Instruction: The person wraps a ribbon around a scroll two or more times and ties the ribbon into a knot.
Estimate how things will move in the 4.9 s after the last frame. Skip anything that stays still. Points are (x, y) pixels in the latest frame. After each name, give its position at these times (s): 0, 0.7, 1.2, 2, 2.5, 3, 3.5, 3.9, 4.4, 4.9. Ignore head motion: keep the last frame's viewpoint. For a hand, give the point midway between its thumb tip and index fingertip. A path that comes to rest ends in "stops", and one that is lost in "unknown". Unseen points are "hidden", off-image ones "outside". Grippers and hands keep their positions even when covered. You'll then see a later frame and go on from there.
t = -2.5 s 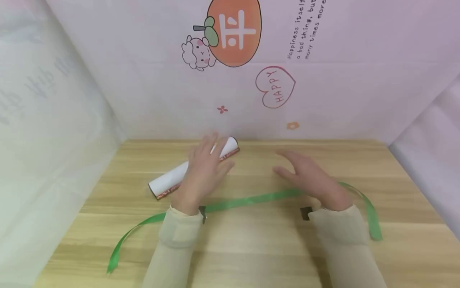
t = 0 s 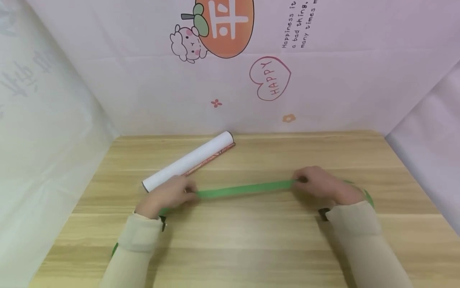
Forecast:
white rolled scroll with red edge: (190, 162) (190, 162) (190, 162) (190, 162) (191, 159) (190, 159) (196, 155) (219, 163) (237, 173) (242, 176)
green ribbon: (246, 190) (245, 197) (245, 199) (239, 197) stops
left hand: (199, 200) (154, 207) (128, 206) (164, 167) (189, 167) (184, 168) (188, 164) (208, 168) (223, 176) (225, 169)
right hand: (297, 187) (336, 190) (363, 193) (359, 183) (330, 164) (322, 166) (312, 165) (297, 163) (280, 175) (274, 184)

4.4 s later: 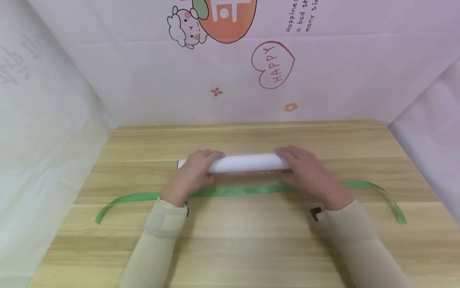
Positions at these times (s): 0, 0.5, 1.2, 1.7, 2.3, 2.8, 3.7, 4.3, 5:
white rolled scroll with red edge: (239, 164) (244, 167) (257, 179) (250, 188) (253, 190) (248, 192) (231, 193) (231, 193) (235, 193)
green ribbon: (247, 190) (247, 190) (247, 190) (247, 190) (247, 190) (247, 190) (246, 195) (237, 192) (212, 194)
left hand: (224, 167) (226, 161) (200, 141) (209, 149) (214, 160) (216, 178) (210, 194) (218, 192) (213, 192)
right hand: (282, 166) (276, 175) (275, 200) (262, 209) (263, 200) (257, 205) (274, 191) (249, 185) (237, 177)

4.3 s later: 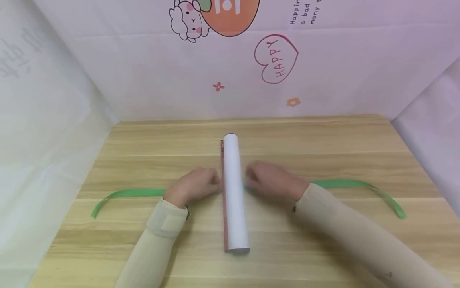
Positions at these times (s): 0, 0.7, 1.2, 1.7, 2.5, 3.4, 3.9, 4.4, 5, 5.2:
white rolled scroll with red edge: (234, 190) (238, 189) (251, 188) stops
green ribbon: (245, 187) (221, 188) (234, 187) stops
left hand: (221, 188) (215, 188) (214, 189) (216, 189) (218, 188) (215, 186) (205, 185) (171, 194) (117, 182) unknown
right hand: (252, 181) (240, 173) (255, 173) (274, 187) (268, 187) (287, 187) (305, 183) (355, 175) (392, 172) unknown

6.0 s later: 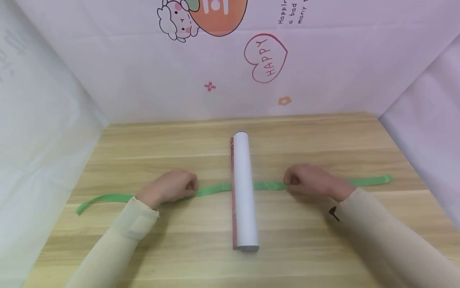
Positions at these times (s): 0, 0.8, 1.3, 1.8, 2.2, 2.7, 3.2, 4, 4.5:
green ribbon: (229, 187) (228, 188) (228, 187) (228, 187) (257, 180) (256, 180) (255, 178) (261, 146) (251, 152)
left hand: (197, 192) (192, 193) (161, 187) (189, 157) (205, 129) (221, 108) (274, 152) (267, 150) (255, 136)
right hand: (289, 187) (281, 185) (310, 180) (310, 152) (303, 144) (302, 139) (288, 145) (265, 149) (266, 152)

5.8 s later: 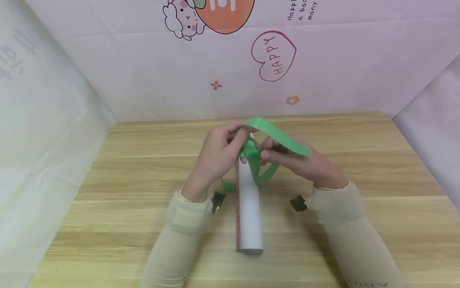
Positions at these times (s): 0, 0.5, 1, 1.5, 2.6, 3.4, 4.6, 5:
green ribbon: (252, 154) (249, 156) (251, 153) (256, 152) (257, 146) (245, 143) (250, 157) (251, 158)
left hand: (257, 132) (246, 125) (239, 126) (257, 143) (255, 149) (225, 118) (181, 121) (175, 123)
right hand: (266, 159) (262, 165) (263, 161) (266, 155) (267, 151) (274, 146) (327, 126) (341, 120)

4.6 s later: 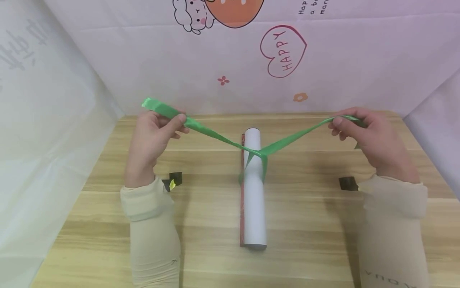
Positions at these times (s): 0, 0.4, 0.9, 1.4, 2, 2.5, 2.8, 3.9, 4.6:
green ribbon: (257, 154) (259, 154) (255, 154) (255, 153) (255, 154) (252, 155) (252, 154) (254, 154) (251, 166)
left hand: (189, 116) (183, 118) (177, 114) (178, 114) (177, 114) (175, 113) (169, 108) (143, 112) (129, 131)
right hand: (337, 124) (352, 117) (343, 112) (327, 114) (323, 115) (328, 115) (337, 121) (366, 129) (375, 148)

